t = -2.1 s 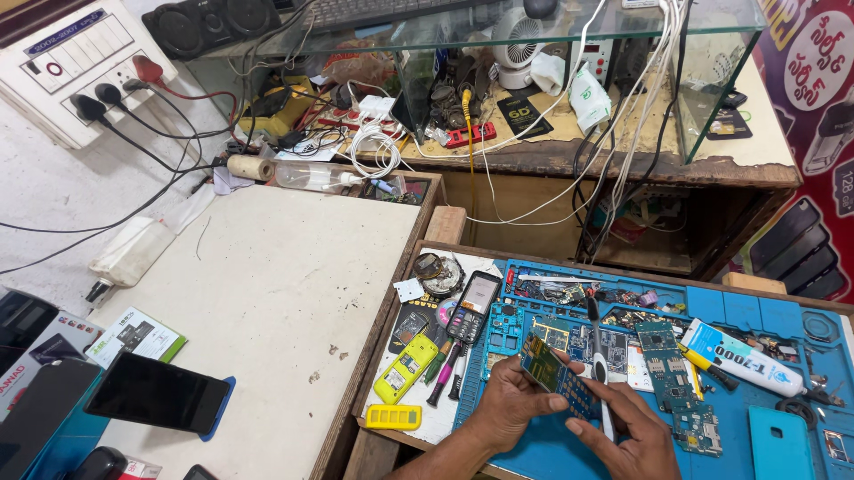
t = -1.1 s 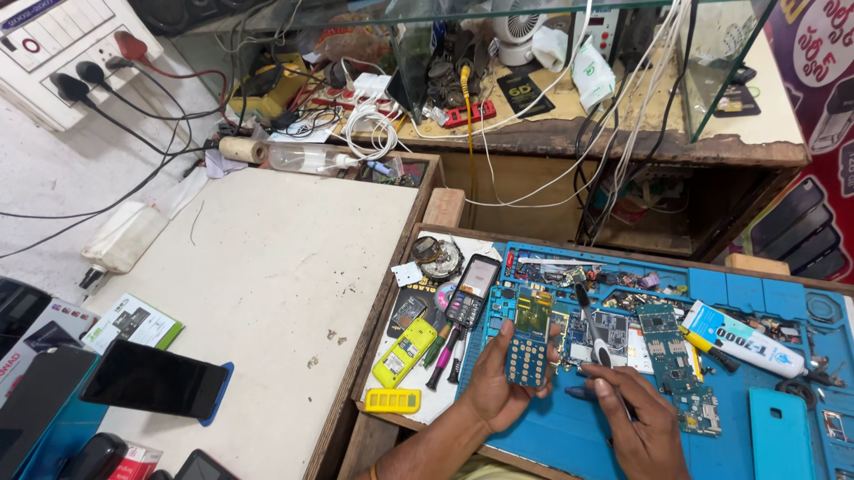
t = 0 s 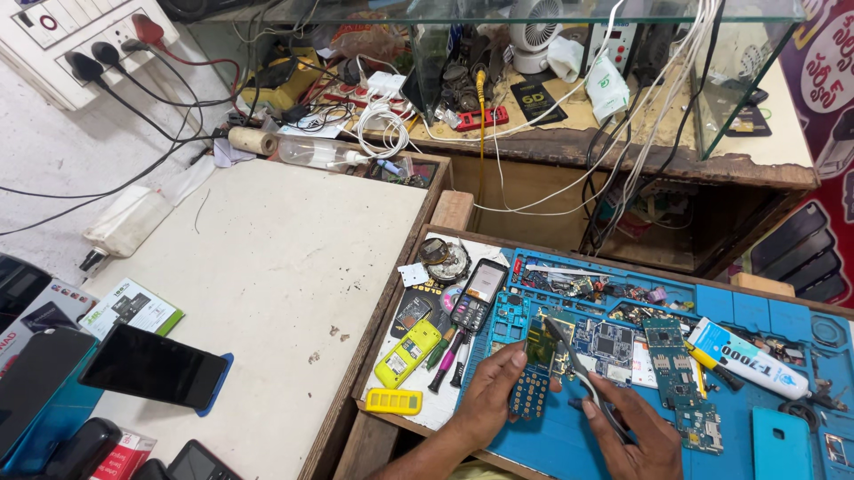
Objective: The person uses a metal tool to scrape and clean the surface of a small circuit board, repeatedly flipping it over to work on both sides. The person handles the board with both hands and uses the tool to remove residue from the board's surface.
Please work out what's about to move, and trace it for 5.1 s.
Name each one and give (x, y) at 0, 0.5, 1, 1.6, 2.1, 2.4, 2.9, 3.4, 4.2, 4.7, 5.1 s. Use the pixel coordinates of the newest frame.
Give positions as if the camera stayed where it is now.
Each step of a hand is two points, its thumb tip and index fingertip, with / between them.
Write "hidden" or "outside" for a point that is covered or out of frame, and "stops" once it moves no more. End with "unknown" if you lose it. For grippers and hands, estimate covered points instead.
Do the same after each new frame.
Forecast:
blue keypad phone circuit board: (535, 367) (528, 360) (528, 360) (526, 360) (523, 359) (523, 360) (530, 367) (503, 341) (505, 346) (502, 342) (509, 349)
white and grey toothbrush: (583, 376) (586, 379) (583, 383) (590, 373) (588, 373) (590, 374) (587, 380) (558, 390) (560, 393) (554, 412) (550, 397)
left hand: (518, 351)/(548, 348) (511, 344)/(541, 341) (512, 343)/(543, 337) (505, 339)/(537, 346) (498, 338)/(535, 345) (500, 342)/(536, 347) (509, 349)/(542, 347) (478, 328)/(512, 330) (478, 327)/(514, 332) (477, 326)/(511, 330) (483, 332)/(518, 331)
right hand: (592, 409)/(594, 378) (600, 406)/(601, 377) (590, 412)/(598, 380) (605, 403)/(606, 376) (591, 403)/(599, 371) (595, 402)/(601, 373) (589, 406)/(590, 381) (574, 421)/(568, 397) (577, 425)/(572, 401) (581, 442)/(566, 413) (568, 428)/(559, 400)

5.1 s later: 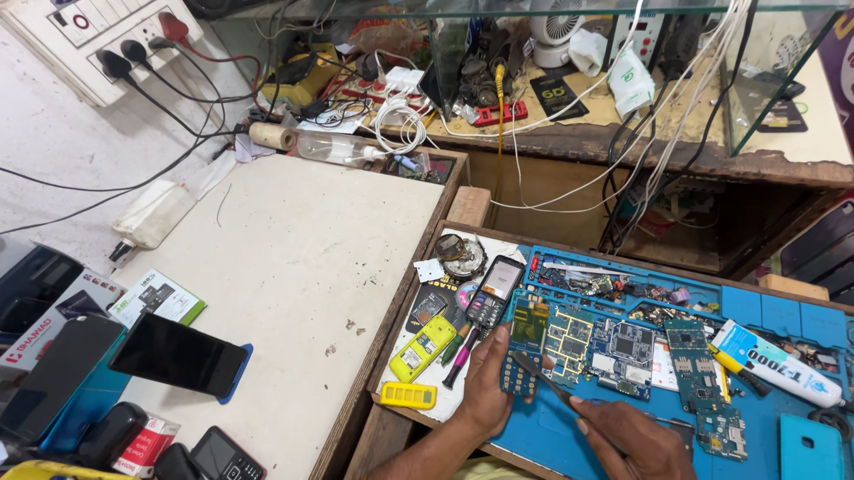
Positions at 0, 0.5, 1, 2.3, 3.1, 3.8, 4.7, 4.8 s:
blue keypad phone circuit board: (524, 347) (511, 335) (520, 344) (544, 349) (559, 364) (547, 365) (540, 364) (540, 365)
white and grey toothbrush: (566, 396) (576, 408) (571, 417) (621, 373) (614, 378) (601, 380) (599, 383) (591, 389)
left hand: (498, 329)/(533, 329) (485, 320)/(518, 323) (494, 324)/(531, 325) (539, 355)/(539, 324) (541, 354)/(555, 335) (527, 351)/(562, 346) (518, 339)/(553, 354) (517, 339)/(553, 354)
right hand: (584, 427)/(575, 400) (595, 435)/(585, 410) (582, 434)/(571, 414) (627, 401)/(630, 365) (621, 404)/(621, 371) (616, 411)/(610, 382) (612, 413)/(607, 385) (602, 413)/(599, 390)

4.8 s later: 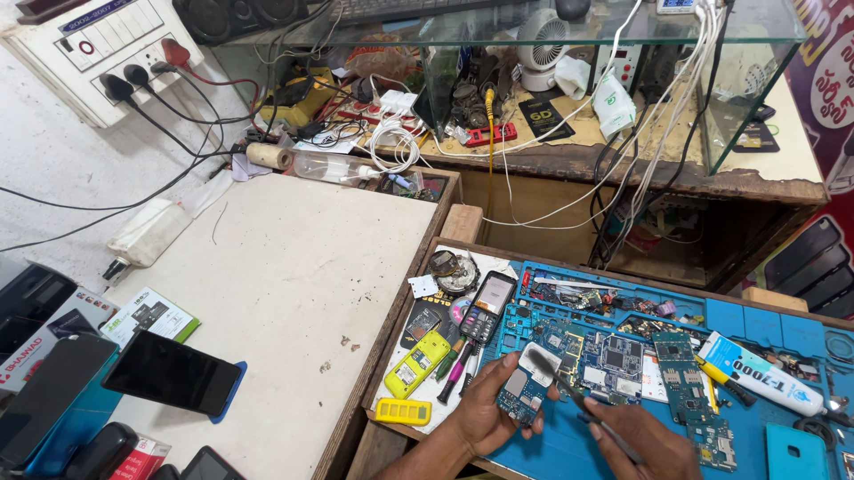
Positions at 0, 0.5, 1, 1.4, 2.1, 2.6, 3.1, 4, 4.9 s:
blue keypad phone circuit board: (532, 377) (527, 375) (526, 369) (534, 378) (531, 377) (510, 353) (500, 349) (533, 378) (549, 397)
white and grey toothbrush: (583, 401) (602, 388) (592, 392) (598, 391) (585, 396) (584, 403) (584, 415) (601, 384) (580, 395)
left hand: (510, 352)/(545, 367) (501, 350)/(541, 365) (501, 347)/(539, 363) (509, 355)/(544, 366) (531, 385)/(548, 354) (515, 366)/(505, 326) (490, 347)/(503, 325) (509, 363)/(525, 323) (558, 423)/(529, 329)
right hand: (595, 426)/(591, 403) (610, 415)/(612, 389) (605, 422)/(602, 394) (608, 417)/(608, 394) (599, 426)/(595, 397) (598, 429)/(593, 402) (600, 436)/(593, 411) (618, 414)/(608, 388) (561, 458)/(575, 406)

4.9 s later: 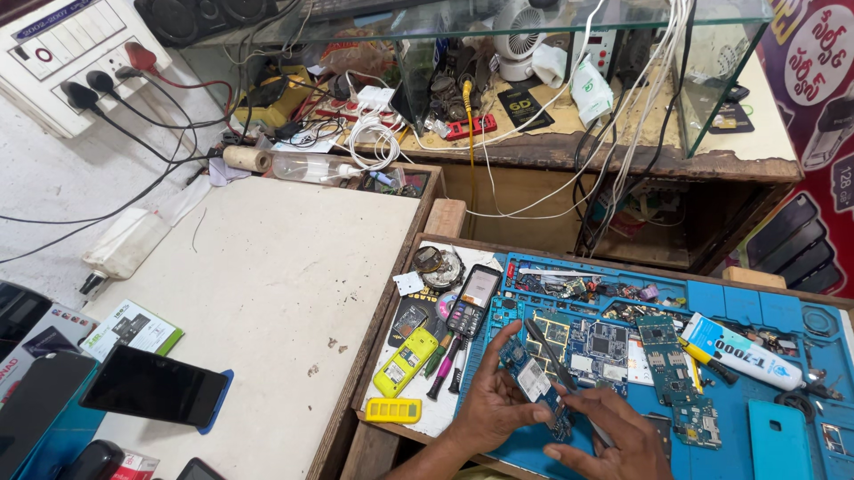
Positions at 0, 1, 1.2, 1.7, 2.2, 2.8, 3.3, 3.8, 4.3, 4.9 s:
blue keypad phone circuit board: (538, 388) (544, 377) (544, 376) (548, 373) (553, 367) (554, 368) (550, 374) (550, 369) (553, 368) (548, 387)
white and grey toothbrush: (568, 384) (589, 366) (589, 364) (594, 363) (600, 359) (600, 361) (595, 362) (595, 363) (596, 364) (575, 384)
left hand: (546, 414)/(516, 322) (519, 364)/(509, 329) (519, 363)/(510, 329) (499, 345)/(512, 336) (505, 350)/(513, 343) (503, 348)/(515, 355) (509, 356)/(507, 361) (503, 352)/(512, 357) (510, 356)/(519, 354) (516, 362)/(528, 353)
right hand: (552, 447)/(564, 395) (558, 427)/(580, 380) (557, 427)/(577, 373) (557, 422)/(580, 369) (569, 421)/(587, 369) (568, 424)/(587, 373) (560, 425)/(581, 370) (565, 425)/(586, 376) (565, 425)/(587, 377) (572, 427)/(578, 413)

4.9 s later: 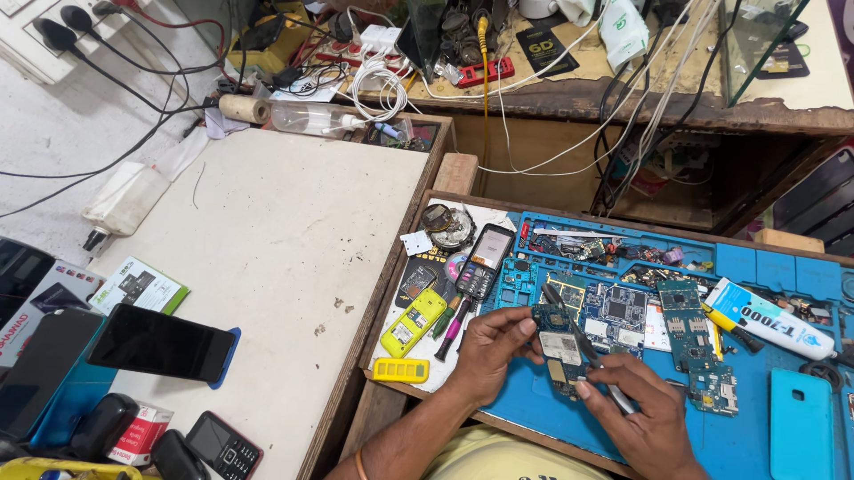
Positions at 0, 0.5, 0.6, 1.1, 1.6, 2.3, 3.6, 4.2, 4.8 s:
blue keypad phone circuit board: (560, 351) (559, 352) (558, 355) (553, 359) (547, 365) (575, 356) (550, 343) (554, 344) (562, 359)
white and grey toothbrush: (588, 348) (590, 352) (585, 353) (577, 357) (569, 361) (589, 348) (602, 336) (624, 319) (625, 315)
left hand: (528, 324)/(540, 315) (527, 324)/(542, 317) (528, 326)/(542, 319) (531, 327)/(539, 326) (533, 331)/(541, 332) (544, 344)/(551, 334) (563, 369)/(553, 317) (560, 357)/(558, 324) (569, 375)/(570, 340)
right hand: (584, 391)/(591, 376) (581, 393)/(588, 380) (579, 394)/(585, 382) (573, 397)/(578, 385) (561, 404)/(565, 392) (602, 373)/(590, 382) (594, 378)/(587, 363) (610, 366)/(607, 346) (613, 364)/(612, 355)

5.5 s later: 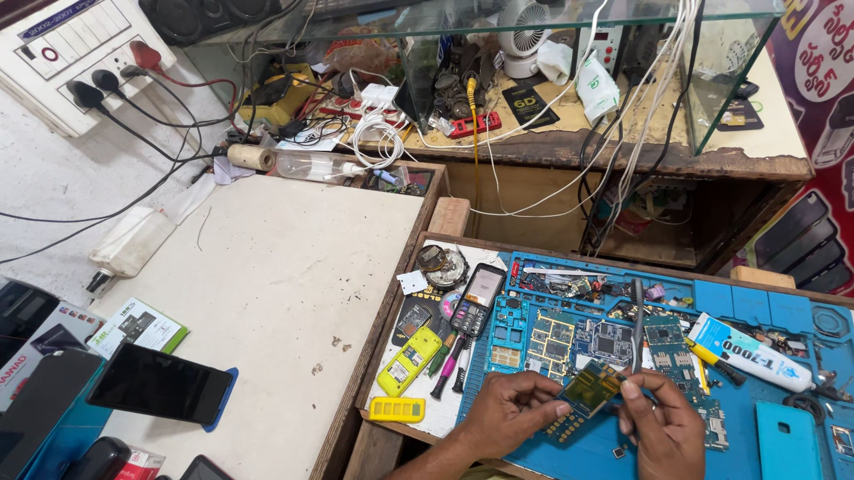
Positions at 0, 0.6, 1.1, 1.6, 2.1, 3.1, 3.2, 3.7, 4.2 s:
blue keypad phone circuit board: (583, 403) (535, 338) (560, 363) (559, 362) (515, 337) (489, 318) (484, 319) (483, 321) (503, 348)
white and grey toothbrush: (638, 347) (624, 353) (592, 370) (592, 371) (588, 370) (572, 389) (573, 389) (559, 384) (558, 385)
left hand: (560, 409)/(560, 397) (525, 360)/(518, 331) (545, 387)/(545, 356) (550, 393)/(541, 340) (496, 345)/(536, 336) (479, 333)/(510, 313) (480, 333)/(507, 311) (493, 340)/(503, 311) (520, 365)/(507, 320)
right hand: (625, 385)/(623, 379) (611, 397)/(607, 387) (586, 409)/(586, 398) (580, 414)/(582, 397) (591, 416)/(579, 387) (586, 415)/(584, 382) (584, 415)/(583, 381) (576, 418)/(571, 390) (581, 418)/(571, 388)

